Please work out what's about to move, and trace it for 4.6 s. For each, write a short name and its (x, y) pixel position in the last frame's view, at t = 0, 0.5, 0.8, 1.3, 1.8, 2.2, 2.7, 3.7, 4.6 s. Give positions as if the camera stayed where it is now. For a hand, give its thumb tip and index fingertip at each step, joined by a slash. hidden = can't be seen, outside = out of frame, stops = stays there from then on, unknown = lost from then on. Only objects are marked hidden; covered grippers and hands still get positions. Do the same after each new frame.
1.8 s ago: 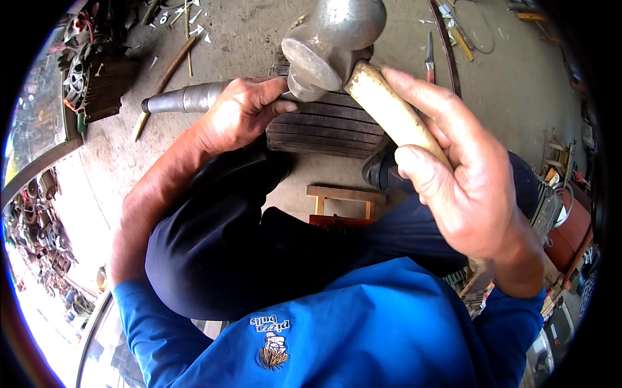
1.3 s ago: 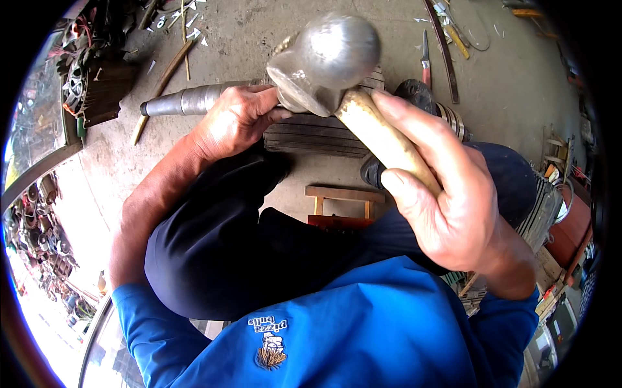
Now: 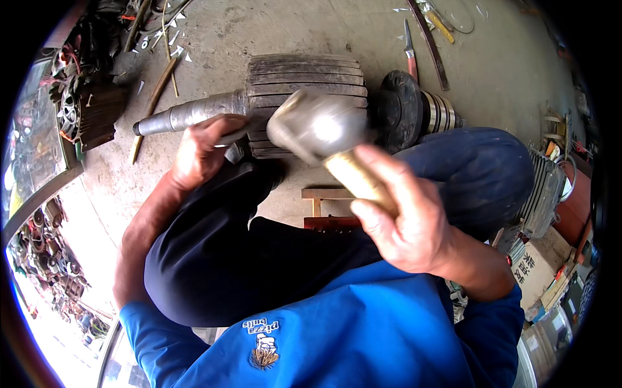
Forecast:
ball-peen hammer with wooden handle: (337, 159) (380, 114) (383, 71) (324, 48) (333, 83) (325, 124) (330, 154) (384, 105) (386, 109)
flat steel chisel blade: (235, 135) (271, 96) (282, 88) (280, 98) (275, 111) hidden hidden hidden (312, 153)
left hand: (233, 142)/(242, 124) (268, 105)/(260, 102) (280, 96)/(267, 95) (277, 110)/(271, 102) (275, 119)/(282, 102) (268, 125)/(283, 110) (267, 135)/(274, 125) (347, 164)/(343, 150) (323, 183)/(321, 171)
right hand: (356, 206)/(358, 142) (391, 169)/(396, 108) (398, 134)/(398, 69) (369, 107)/(348, 44) (379, 152)/(360, 69) (372, 189)/(353, 111) (361, 202)/(346, 143) (384, 161)/(383, 131) (384, 161)/(388, 131)

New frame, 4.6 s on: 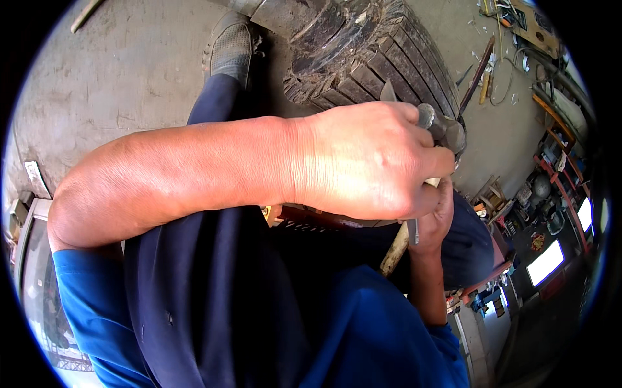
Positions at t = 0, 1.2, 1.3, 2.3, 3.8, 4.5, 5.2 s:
ball-peen hammer with wooden handle: (449, 145) (461, 237) (454, 248) (361, 278) (462, 209) (491, 237) (419, 179)
flat steel chisel blade: (400, 160) (351, 158) (353, 160) (368, 151) hidden (402, 122) (364, 118)
left hand: (396, 201)/(404, 189) (349, 159)/(376, 146) (351, 158)/(379, 144) (362, 149)/(389, 132) (378, 113)/(396, 105) (388, 119)/(401, 106) (329, 115)/(370, 102)
right hand: (420, 187)/(430, 159) (421, 237)/(445, 209) (414, 253)/(436, 222) (361, 284)/(393, 259) (434, 253)/(470, 210) (467, 262)/(459, 233) (404, 195)/(404, 183)

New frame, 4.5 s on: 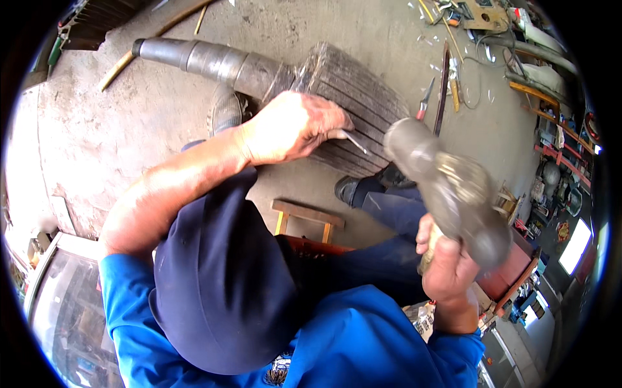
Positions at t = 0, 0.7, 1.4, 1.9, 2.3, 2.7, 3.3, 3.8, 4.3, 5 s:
ball-peen hammer with wooden handle: (451, 202) (387, 185) (385, 193) (421, 262) (347, 272) (349, 241) (381, 238) (406, 217) (398, 175) (432, 190)
flat steel chisel blade: (350, 138) (312, 140) (319, 162) (318, 155) (323, 156) (327, 151) (334, 139) (331, 130) (329, 126) (321, 120)
left hand: (338, 139)/(346, 126) (288, 144)/(313, 127) (311, 180)/(318, 164) (312, 169)/(319, 155) (309, 158)/(315, 146) (313, 153)/(317, 142) (307, 139)/(312, 127) (308, 134)/(313, 121) (321, 132)/(325, 119) (356, 188)/(356, 172)
right hand: (433, 230)/(420, 210) (375, 200)/(377, 193) (374, 206)/(376, 197) (382, 275)/(384, 261) (342, 280)/(357, 244) (352, 267)/(362, 230) (359, 250)/(376, 204) (379, 234)/(389, 185) (393, 215)/(396, 179) (429, 210)/(417, 188)

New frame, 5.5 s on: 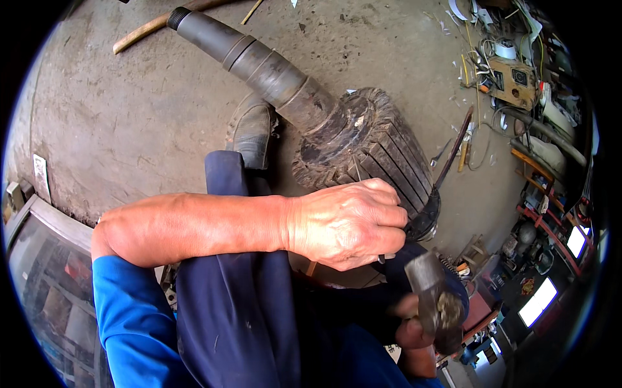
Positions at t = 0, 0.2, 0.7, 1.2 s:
ball-peen hammer with wooden handle: (435, 306) (428, 326) (376, 347) (373, 353)
left hand: (381, 257)/(377, 246) (385, 259)/(381, 247) (362, 257)/(365, 249) (368, 256)/(367, 244)
right hand: (402, 315)/(404, 305) (390, 325)/(399, 317) (371, 336)/(382, 322) (365, 341)/(376, 314)

